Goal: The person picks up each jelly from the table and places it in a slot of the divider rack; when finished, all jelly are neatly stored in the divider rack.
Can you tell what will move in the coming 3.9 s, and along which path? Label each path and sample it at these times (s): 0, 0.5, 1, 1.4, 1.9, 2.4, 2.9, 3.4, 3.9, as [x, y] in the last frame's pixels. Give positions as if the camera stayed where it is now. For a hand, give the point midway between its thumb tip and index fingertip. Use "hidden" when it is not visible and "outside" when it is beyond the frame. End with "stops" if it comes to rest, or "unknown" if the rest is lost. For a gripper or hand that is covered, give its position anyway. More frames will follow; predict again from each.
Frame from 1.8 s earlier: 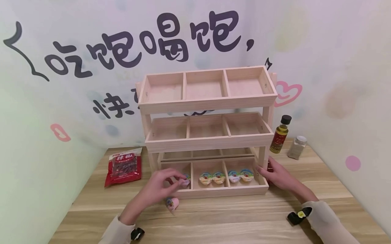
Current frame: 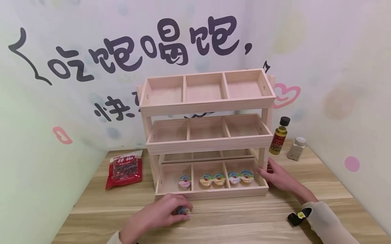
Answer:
pink jelly cup: [183, 212] [186, 199] [180, 178] [177, 177] [174, 177] [174, 181] [173, 184] stops
left hand: [191, 214] [191, 199] [187, 178] [182, 176] [179, 176] [176, 181] [177, 184] stops

